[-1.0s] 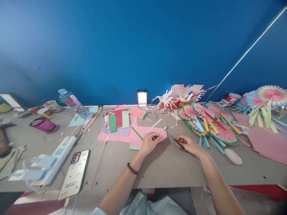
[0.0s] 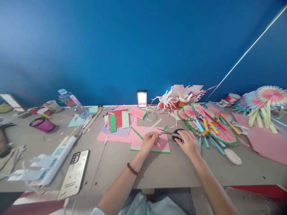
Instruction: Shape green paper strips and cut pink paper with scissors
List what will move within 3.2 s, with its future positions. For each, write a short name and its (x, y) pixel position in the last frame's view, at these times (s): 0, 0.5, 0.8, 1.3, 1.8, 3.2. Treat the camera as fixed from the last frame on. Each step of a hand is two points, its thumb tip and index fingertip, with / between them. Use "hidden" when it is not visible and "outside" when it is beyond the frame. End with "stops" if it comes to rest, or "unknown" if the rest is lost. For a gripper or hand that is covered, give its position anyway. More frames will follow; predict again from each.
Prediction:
black-handled scissors: (173, 134) (172, 135) (171, 135) (173, 133) (181, 132) (179, 132)
left hand: (159, 131)/(160, 138) (162, 134)/(160, 135) (160, 133)/(159, 134) (159, 133)/(156, 130) (158, 133)/(156, 130) (160, 134)/(159, 132)
right hand: (177, 136)/(176, 132) (177, 136)/(175, 132) (176, 137)/(173, 133) (179, 135)/(176, 132) (184, 133)/(184, 135) (182, 136)/(180, 135)

